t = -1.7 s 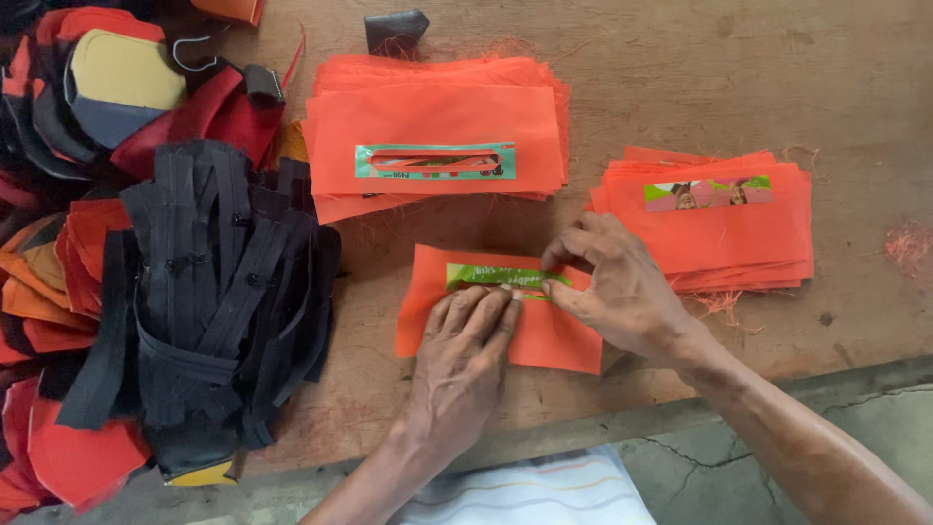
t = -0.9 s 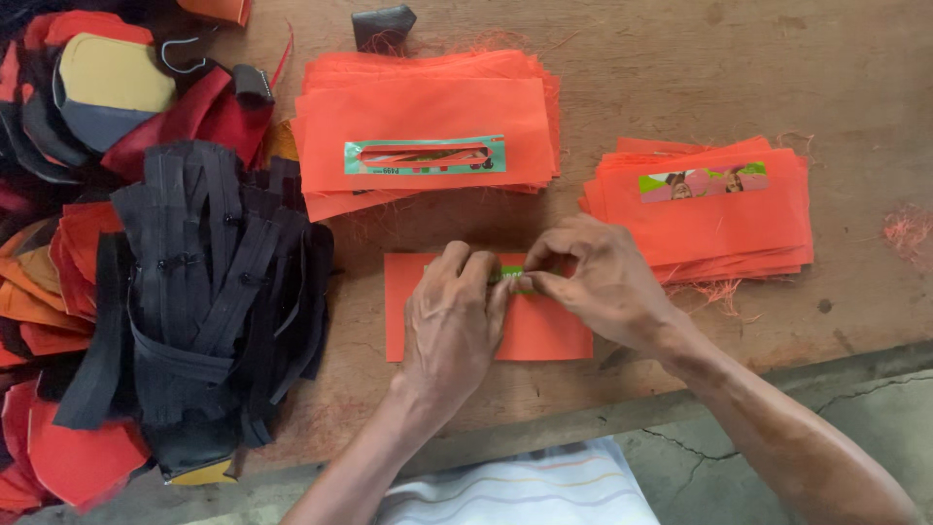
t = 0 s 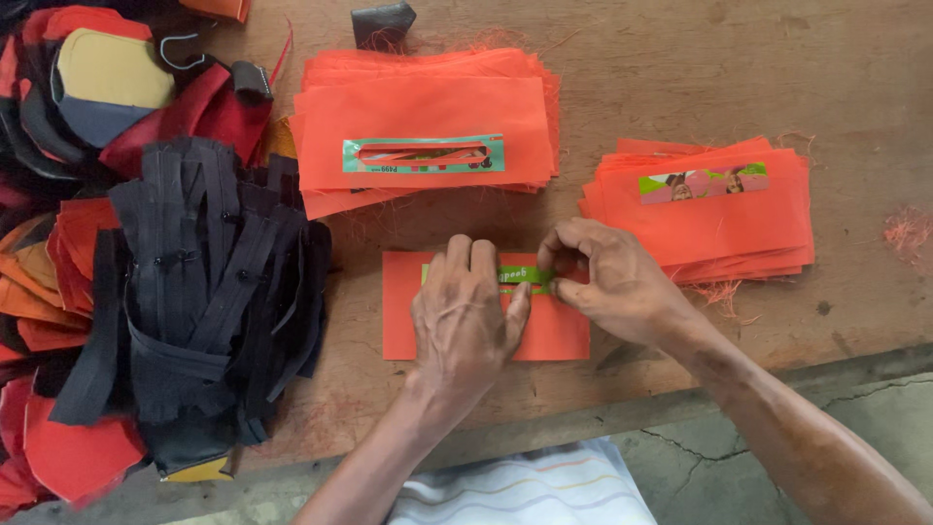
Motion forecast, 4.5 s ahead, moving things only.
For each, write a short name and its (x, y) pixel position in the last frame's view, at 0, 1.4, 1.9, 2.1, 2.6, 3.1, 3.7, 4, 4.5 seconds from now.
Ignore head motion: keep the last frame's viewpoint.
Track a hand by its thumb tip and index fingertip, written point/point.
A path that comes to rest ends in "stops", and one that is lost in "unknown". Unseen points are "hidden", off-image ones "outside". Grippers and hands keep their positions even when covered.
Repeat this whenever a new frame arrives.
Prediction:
orange fabric panel with green lettered strip: (487, 306) (484, 306) (480, 324) (468, 376) (495, 228) (489, 253) (492, 256) stops
left hand: (524, 291)/(489, 274) (423, 291)/(394, 276) (416, 294)/(385, 261) (424, 302)/(419, 284) (436, 312)/(392, 235) (420, 314)/(362, 241) (453, 308)/(450, 287) (453, 309)/(450, 294) (446, 326)/(453, 304)
right hand: (558, 284)/(556, 268) (549, 289)/(554, 266) (465, 290)/(470, 212) (458, 307)/(464, 221) (565, 242)/(570, 161) (571, 251)/(605, 198) (487, 298)/(470, 285) (497, 297)/(468, 282) (505, 314)/(474, 291)

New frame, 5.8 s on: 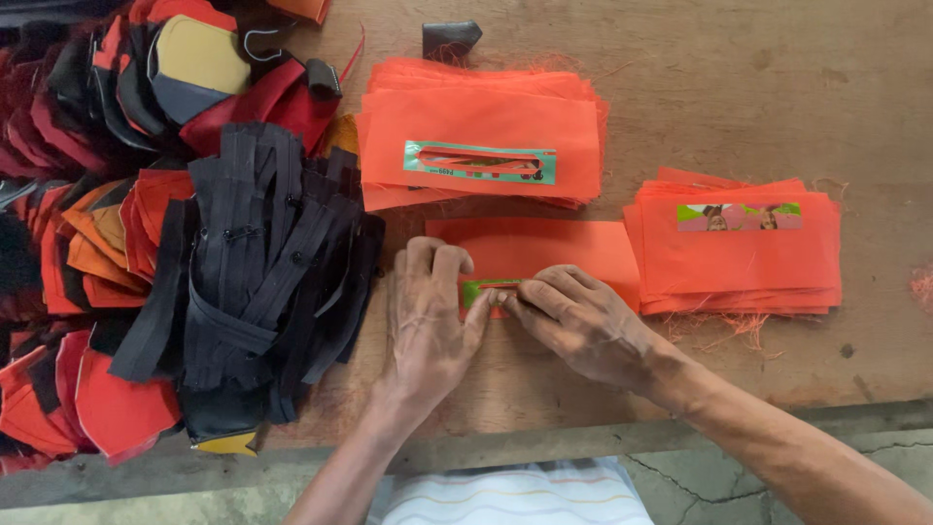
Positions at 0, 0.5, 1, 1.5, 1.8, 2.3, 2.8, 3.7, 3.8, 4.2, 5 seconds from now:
orange fabric panel with green lettered strip: (532, 268) (531, 264) (533, 261) (533, 262) (530, 262) (526, 260) (522, 257) (560, 238) (565, 243) (564, 256) (562, 259)
left hand: (487, 294)/(468, 265) (487, 296)/(467, 272) (501, 302)/(515, 295) (503, 338)/(522, 304) (505, 356)/(521, 315) (504, 357)/(518, 320) (497, 355)/(513, 319) (471, 302)/(463, 299) (469, 306)/(460, 299) (446, 286)/(417, 248) (483, 295)/(485, 267)
right hand: (531, 322)/(508, 295) (547, 317)/(532, 295) (562, 318)/(545, 289) (564, 323)/(544, 293) (567, 318)/(543, 285) (585, 319)/(556, 280) (605, 309)/(577, 277) (653, 326)/(633, 229) (642, 307)/(629, 222) (634, 274)/(642, 211) (635, 291)/(637, 262)

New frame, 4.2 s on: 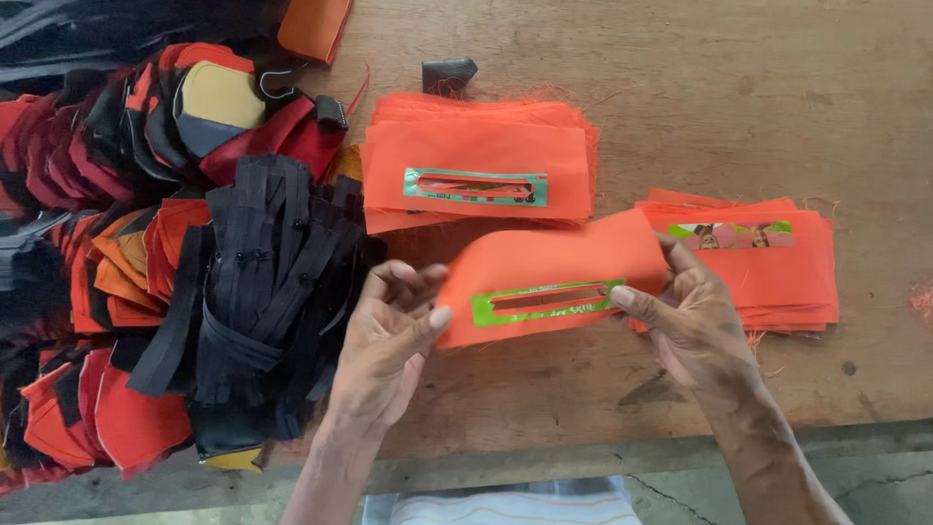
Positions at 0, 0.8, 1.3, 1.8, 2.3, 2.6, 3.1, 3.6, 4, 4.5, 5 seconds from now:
orange fabric panel with green lettered strip: (551, 277) (551, 281) (538, 278) (540, 271) (530, 258) (500, 270) (470, 281) (460, 293) (456, 293) (465, 274) (482, 284)
left hand: (440, 309)/(413, 274) (476, 317)/(478, 290) (484, 313)/(459, 289) (473, 296)/(448, 269) (452, 302)/(433, 248) (506, 316)/(501, 283) (513, 290)/(513, 272) (510, 300)/(520, 287) (496, 297)/(508, 287) (491, 292)/(496, 276) (505, 299)/(516, 294)
right hand: (620, 292)/(626, 232) (624, 309)/(625, 281) (613, 313)/(613, 289) (620, 306)/(619, 282) (611, 294)/(613, 268) (575, 303)/(576, 278) (550, 300)/(565, 274) (539, 292)/(549, 267) (536, 289)/(559, 255) (542, 320)/(553, 219) (535, 300)/(551, 230)

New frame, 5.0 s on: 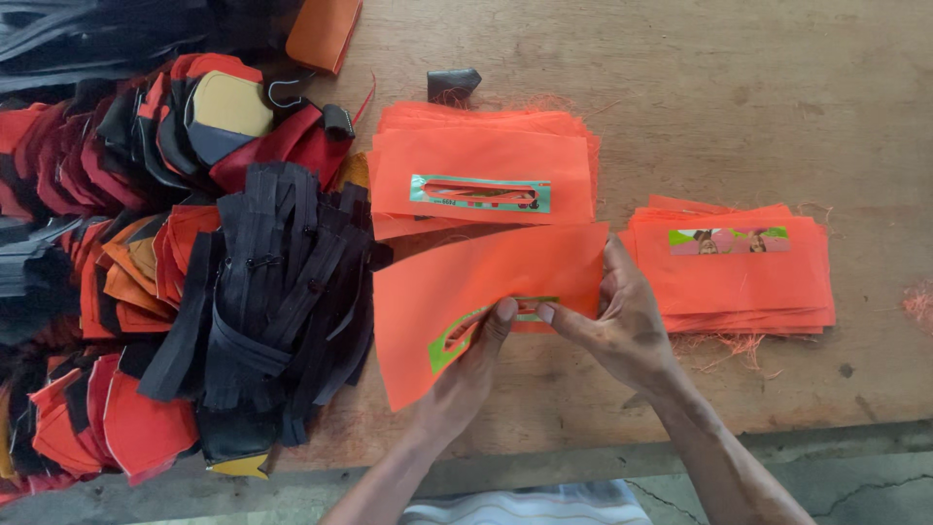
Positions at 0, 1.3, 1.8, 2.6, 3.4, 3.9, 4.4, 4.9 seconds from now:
orange fabric panel with green lettered strip: (488, 292) (492, 283) (488, 284) (545, 287) (549, 300) (507, 193) (480, 182) (481, 180)
left hand: (510, 307)/(521, 302) (504, 302)/(503, 289) (513, 309)/(519, 301) (506, 321)/(503, 284) (490, 323)/(448, 295) (415, 231)/(371, 170) (496, 273)/(473, 200) (551, 285)/(547, 216)
right hand: (540, 307)/(555, 239) (532, 312)/(531, 273) (539, 314)/(538, 289) (595, 306)/(601, 273) (621, 334)/(644, 288) (602, 230)/(607, 206) (577, 220)/(572, 186) (642, 319)/(666, 280)

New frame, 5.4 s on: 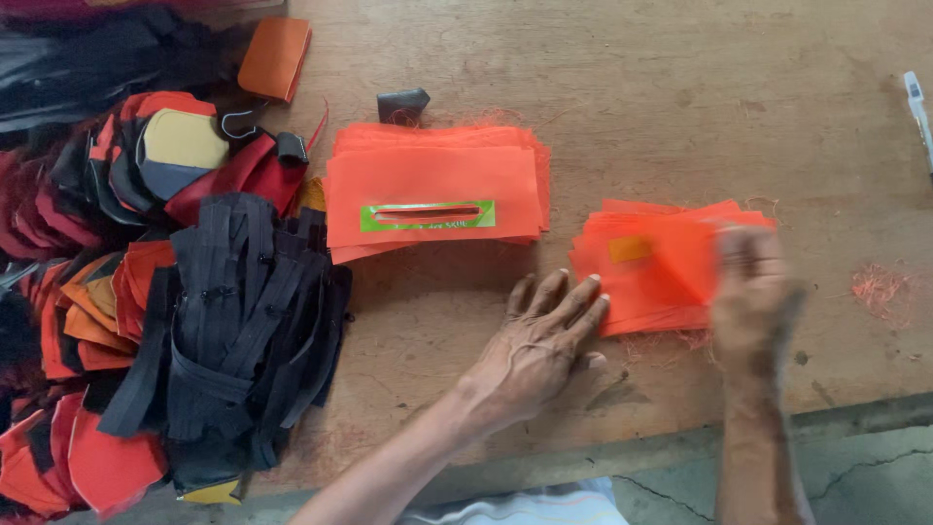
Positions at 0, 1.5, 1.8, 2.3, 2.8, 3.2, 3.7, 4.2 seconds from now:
orange fabric panel with pink and green picture strip: (697, 262) (487, 351) (479, 338) (479, 342) (477, 345) stops
left hand: (596, 357)/(602, 299) (419, 359)/(385, 306) (437, 339)/(434, 324) (426, 350)/(436, 334) (435, 343)/(434, 328) (434, 343)/(432, 333) stops
right hand: (733, 230)/(722, 234) (475, 337)/(455, 329) (473, 332)/(448, 324) (488, 350)/(491, 323) (467, 337)/(475, 326) (509, 358)/(499, 313) (466, 341)/(449, 325) (473, 350)/(456, 332)

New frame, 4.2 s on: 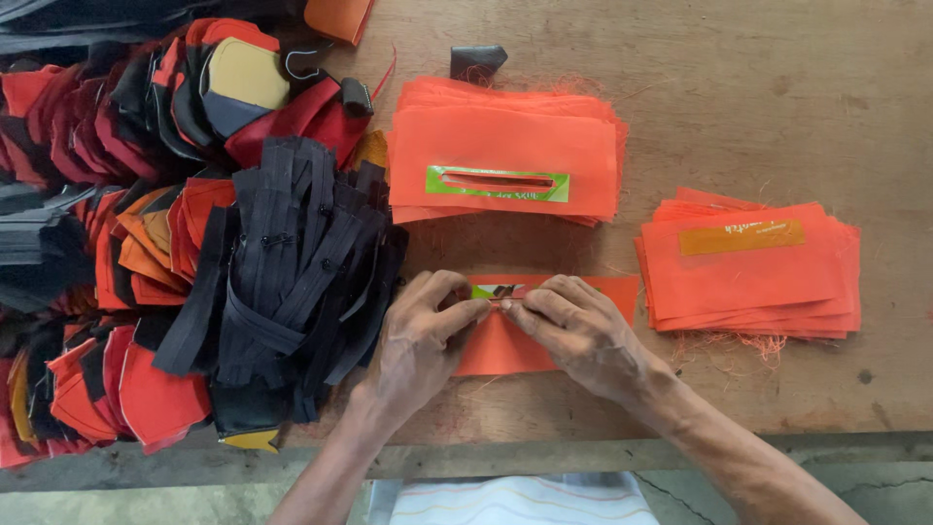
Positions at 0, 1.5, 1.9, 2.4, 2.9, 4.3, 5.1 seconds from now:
orange fabric panel with pink and green picture strip: (534, 324) (533, 326) (533, 324) (532, 322) (528, 322) (533, 333) (533, 287)
left hand: (480, 317)/(487, 305) (484, 315)/(474, 297) (469, 327)/(480, 301) (479, 368)/(499, 314) (487, 364)/(507, 295) (445, 332)/(454, 316) (463, 275)/(447, 241)
right hand: (523, 324)/(509, 303) (529, 331)/(510, 306) (532, 330)/(513, 305) (542, 328)/(522, 301) (578, 334)/(551, 294) (529, 364)/(518, 241) (622, 265)/(645, 213)

